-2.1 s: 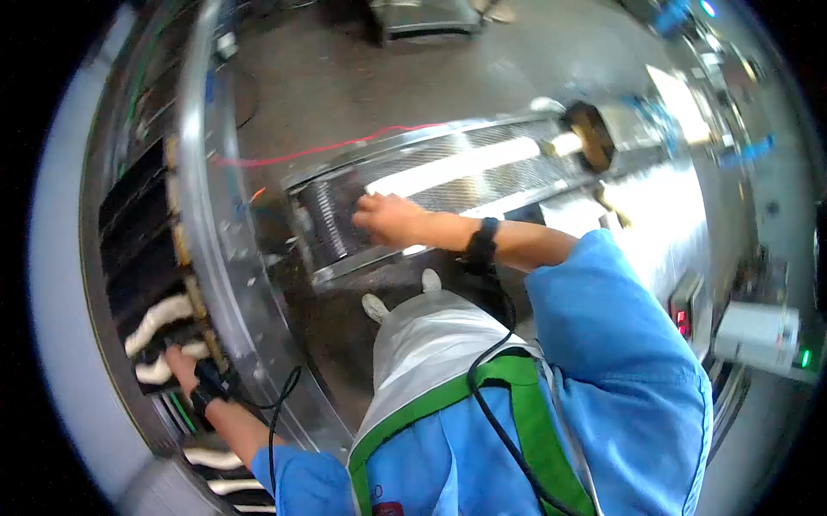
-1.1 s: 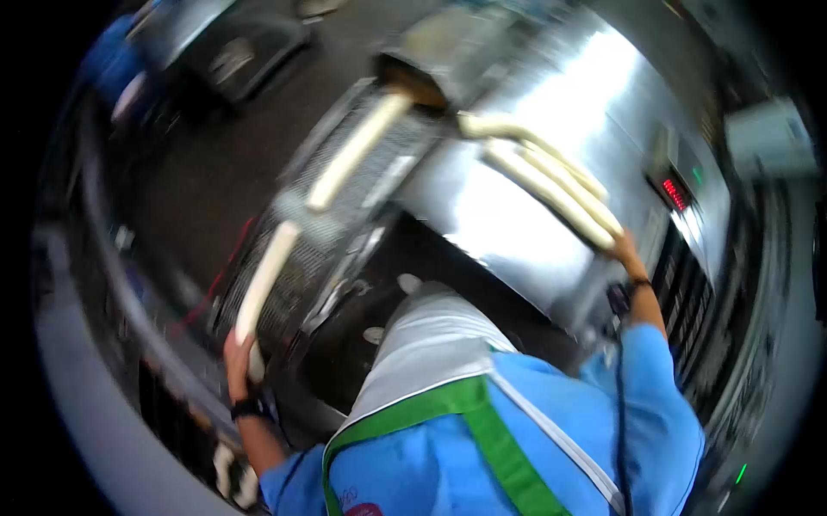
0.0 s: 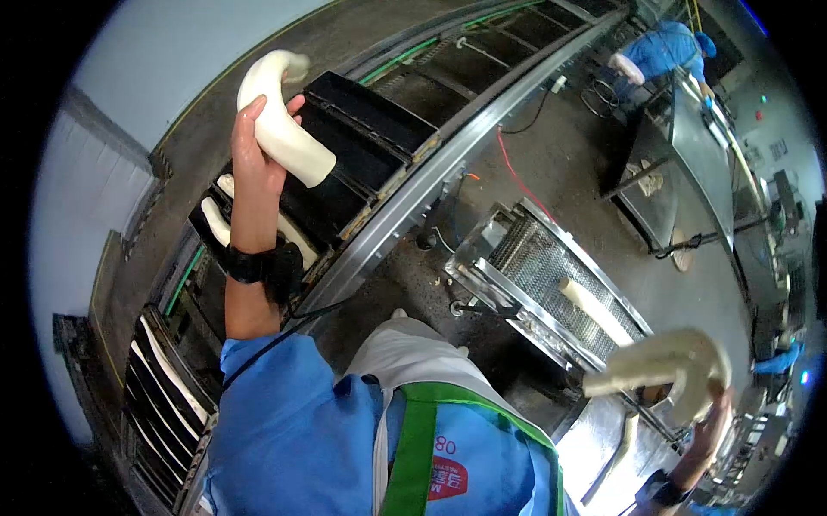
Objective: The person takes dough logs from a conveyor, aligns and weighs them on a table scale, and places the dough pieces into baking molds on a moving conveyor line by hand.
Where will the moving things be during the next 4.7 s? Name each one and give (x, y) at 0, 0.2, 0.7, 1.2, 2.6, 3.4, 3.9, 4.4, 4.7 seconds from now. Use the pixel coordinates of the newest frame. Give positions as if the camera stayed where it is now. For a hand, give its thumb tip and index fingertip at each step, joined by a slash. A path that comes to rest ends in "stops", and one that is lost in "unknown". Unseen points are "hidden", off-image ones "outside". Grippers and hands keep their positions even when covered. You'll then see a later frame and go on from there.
white dough log: (662, 365) (638, 173) (321, 187) (321, 187) hidden hidden hidden hidden hidden
white dough log: (685, 348) (665, 156) (355, 145) (345, 136) hidden hidden hidden hidden hidden
white dough log: (267, 101) (246, 144) (283, 201) (290, 197) hidden hidden hidden hidden hidden
white dough log: (596, 311) (596, 311) hidden hidden (591, 250) (623, 438) (627, 433) (608, 464) (608, 464)
white dough log: hidden hidden hidden hidden (682, 359) (633, 324) (663, 386) (603, 441) (586, 455)
white dough log: hidden hidden hidden hidden hidden (694, 405) (694, 405) (694, 405) (660, 381)
left hand: (256, 96)/(272, 77) (269, 151)/(276, 143) (311, 221)/(294, 237) (300, 229)/(285, 233) (249, 210)/(253, 186) (561, 262)/(572, 248) (661, 366)/(661, 354) (616, 420)/(628, 412) (616, 366)/(636, 354)
right hand: (709, 388)/(708, 374) (713, 238)/(705, 212) (386, 171)/(394, 176) (383, 182)/(370, 173) (625, 267)/(612, 258) (612, 471)/(629, 466) (621, 457)/(637, 462) (592, 478)/(614, 477) (584, 475)/(610, 470)

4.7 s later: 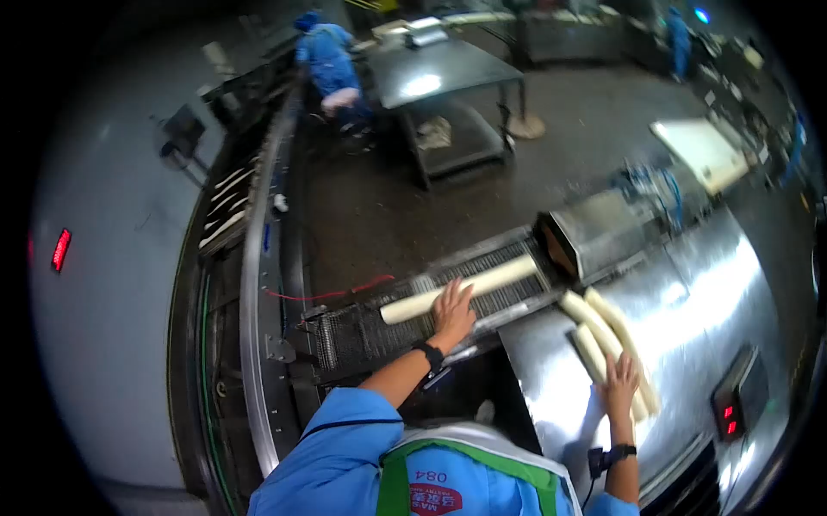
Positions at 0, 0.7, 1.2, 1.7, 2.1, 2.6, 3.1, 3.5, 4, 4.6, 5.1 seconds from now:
white dough log: (597, 365) (613, 354) (613, 354) (613, 354) (613, 354) (613, 354) (613, 354) (613, 354) (625, 372) (634, 371) (604, 379)
white dough log: (459, 289) (402, 327) (386, 307) (595, 348) (600, 352) (584, 354) (584, 354) (584, 354) (602, 368) (615, 369) (584, 375)
white dough log: hidden (497, 279) (497, 279) (497, 279) (481, 270) (439, 299) (398, 326) (376, 315) (231, 294) (194, 331) (194, 331)
white dough log: hidden hidden hidden hidden hidden hidden (505, 289) (505, 289) (505, 289) (505, 289) (461, 305)
left hand: (470, 311)/(469, 286) (369, 347)/(365, 332) (372, 307)/(373, 302) (563, 357)/(572, 338) (462, 297)/(455, 271) (412, 325)/(412, 300) (366, 349)/(367, 327) (341, 344)/(336, 332) (232, 302)/(238, 288) (233, 293)/(240, 293) (404, 331)/(401, 312)
right hand: (596, 387)/(611, 357) (597, 360)/(608, 329) (607, 424)/(631, 394) (619, 400)/(632, 385) (603, 408)/(627, 382) (591, 380)/(609, 352) (592, 436)/(609, 417) (573, 420)/(591, 407) (593, 432)/(617, 416) (600, 428)/(625, 410) (566, 444)/(597, 418)

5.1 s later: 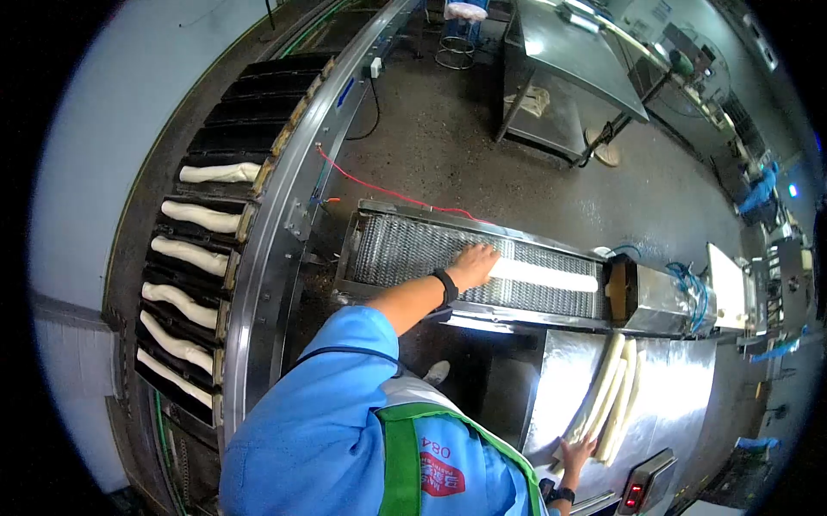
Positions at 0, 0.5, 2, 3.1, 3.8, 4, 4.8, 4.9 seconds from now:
white dough log: (607, 401) (608, 408) (162, 193) (162, 193) (162, 193) (162, 193) hidden hidden
white dough log: (596, 391) (600, 393) (208, 217) (197, 267) (176, 285) (176, 285) hidden hidden
white dough log: (532, 273) (386, 178) (201, 259) (187, 316) (201, 369) (158, 363) hidden hidden
white dough log: hidden (586, 326) hidden (234, 81) (198, 196) (198, 196) hidden hidden
white dough log: hidden hidden hidden hidden hidden hidden (573, 172) (588, 179)
left hand: (489, 278)/(496, 257) (363, 177)/(378, 158) (236, 264)/(228, 260) (237, 282)/(217, 271) (190, 351)/(183, 354) (155, 307)/(141, 302) (506, 165)/(512, 149) (544, 172)/(552, 154)
right hand: (559, 442)/(591, 431) (560, 450)/(590, 437) (440, 193)/(433, 170) (330, 48)/(319, 19) (440, 186)/(425, 176) (443, 187)/(435, 178) (554, 227)/(558, 217) (596, 258)/(601, 249)

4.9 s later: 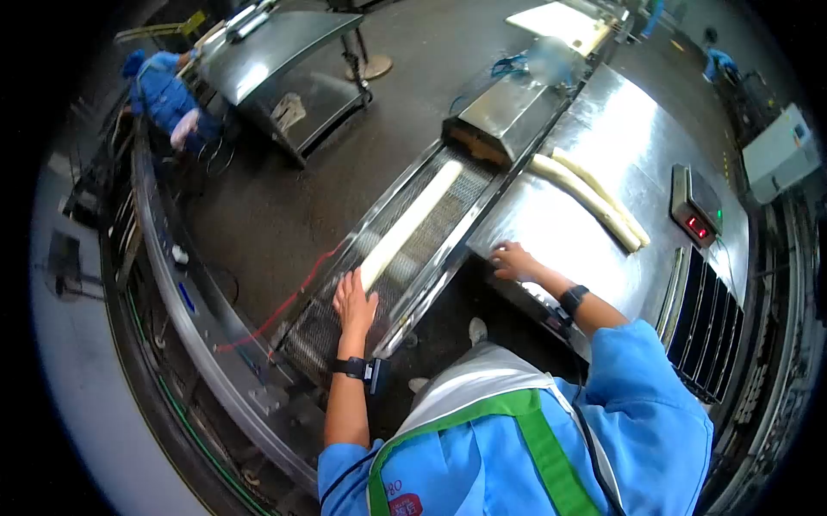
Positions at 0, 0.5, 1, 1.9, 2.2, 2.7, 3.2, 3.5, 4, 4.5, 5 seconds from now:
white dough log: (406, 227) (468, 197) (579, 219) (564, 204) (574, 208) stops
white dough log: hidden (484, 151) (484, 151) (457, 175) (458, 201) (558, 233) (550, 213) (566, 208) (581, 205) (584, 195) (602, 190)
white dough log: hidden hidden hidden hidden hidden (481, 178) (481, 178) (481, 178) (473, 173) (539, 193) (570, 189)
left hand: (373, 295)/(357, 271) (504, 191)/(498, 179) (574, 217)/(570, 197) (445, 214)/(439, 183) (482, 238)/(471, 226) (534, 274)/(533, 252) (510, 252)/(508, 230) (520, 229)/(517, 208) (463, 199)/(457, 172) (551, 220)/(537, 208) (540, 185)/(531, 166)
right hand: (495, 275)/(489, 258) (590, 232)/(588, 221) (638, 241)/(639, 224) (627, 222)/(631, 193) (620, 242)/(628, 212) (607, 279)/(611, 246) (585, 234)/(587, 215) (598, 229)/(600, 210) (608, 227)/(613, 212) (596, 209)/(606, 201) (610, 235)/(615, 218)

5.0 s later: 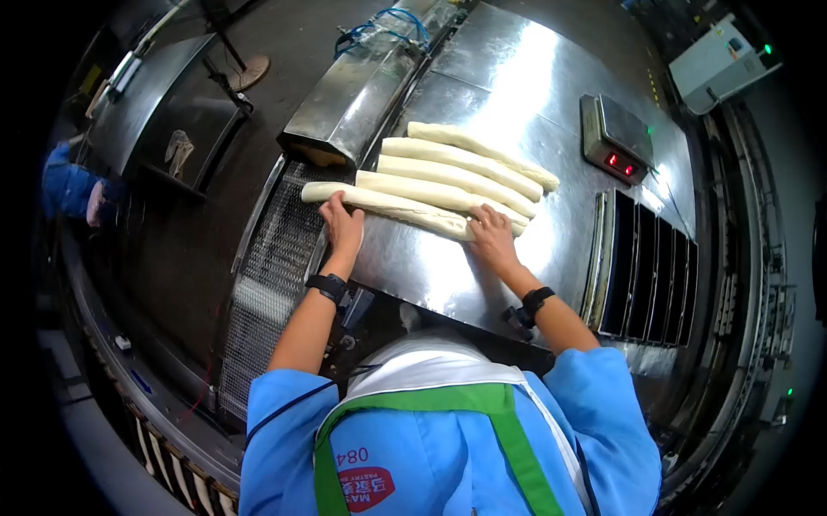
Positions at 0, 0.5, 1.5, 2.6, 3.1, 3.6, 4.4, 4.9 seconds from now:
white dough log: (437, 195) (437, 195) (453, 188) (490, 303) outside outside outside outside
white dough log: (392, 208) (439, 208) (440, 208) (474, 323) outside outside stops
white dough log: hidden (308, 180) (297, 218) outside outside outside outside outside
white dough log: hidden hidden hidden hidden hidden hidden (316, 377) outside
left hand: (356, 211)/(340, 192) (404, 222)/(396, 188) (306, 236)/(287, 218) outside outside outside outside outside
right hand: (472, 241)/(473, 219) (526, 233)/(518, 213) (502, 257)/(510, 236) (505, 347)/(511, 315) outside outside (324, 401)/(301, 407) (158, 515)/(136, 494)

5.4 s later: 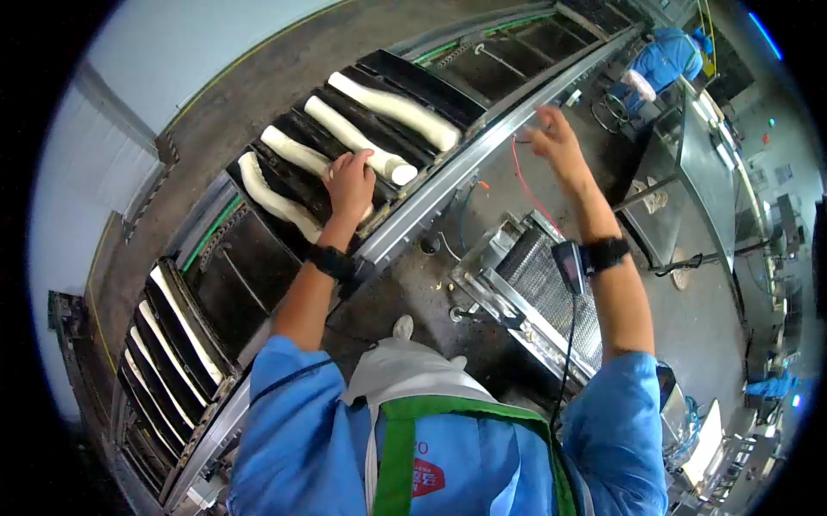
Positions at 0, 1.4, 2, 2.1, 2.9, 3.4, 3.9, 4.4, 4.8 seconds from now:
white dough log: (358, 141) (256, 235) (223, 267) (220, 275) hidden hidden hidden hidden hidden
white dough log: (310, 160) (201, 319) (201, 319) (201, 319) hidden hidden hidden hidden hidden
white dough log: hidden (619, 297) (290, 213) (290, 213) hidden hidden hidden hidden hidden
white dough log: hidden hidden hidden hidden (674, 334) (670, 318) (640, 335) (643, 329) (616, 466)
white dough log: (612, 443) (612, 443) (612, 443) (612, 443) (612, 443) (612, 443) (588, 462) (588, 453) (595, 461)
left hand: (368, 169)/(369, 155) (296, 264)/(287, 254) (267, 297)/(256, 280) (281, 277)/(274, 260) (607, 283)/(615, 279) (639, 304)/(658, 297) (618, 319)/(629, 316) (614, 324)/(616, 315) (588, 496)/(591, 477)
right hand: (528, 131)/(536, 112) (731, 283)/(742, 251) (450, 284)/(430, 244) (502, 283)/(491, 248) (565, 437)/(582, 442) (590, 444)/(610, 445) (594, 487)/(596, 488) (596, 477)/(592, 480) (620, 502)/(618, 505)

